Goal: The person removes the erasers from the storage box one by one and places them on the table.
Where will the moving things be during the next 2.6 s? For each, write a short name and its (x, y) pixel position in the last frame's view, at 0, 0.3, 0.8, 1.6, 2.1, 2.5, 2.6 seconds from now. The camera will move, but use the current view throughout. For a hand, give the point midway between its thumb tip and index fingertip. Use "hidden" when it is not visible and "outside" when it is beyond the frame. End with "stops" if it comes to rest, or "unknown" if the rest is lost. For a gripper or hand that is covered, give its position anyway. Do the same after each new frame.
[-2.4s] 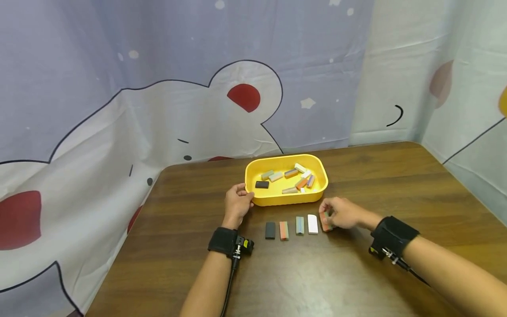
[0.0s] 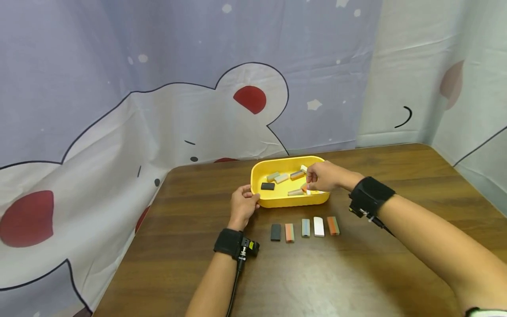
right hand: (305, 187) (294, 181) (292, 186) stops

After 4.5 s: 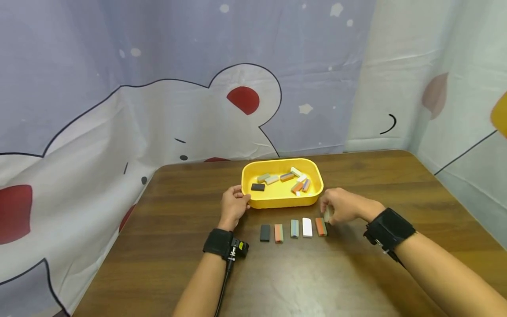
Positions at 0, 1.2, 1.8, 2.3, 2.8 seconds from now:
beige and olive eraser: (327, 215) (333, 227) stops
right hand: (326, 216) (330, 228) (330, 228) (326, 208) (307, 181)

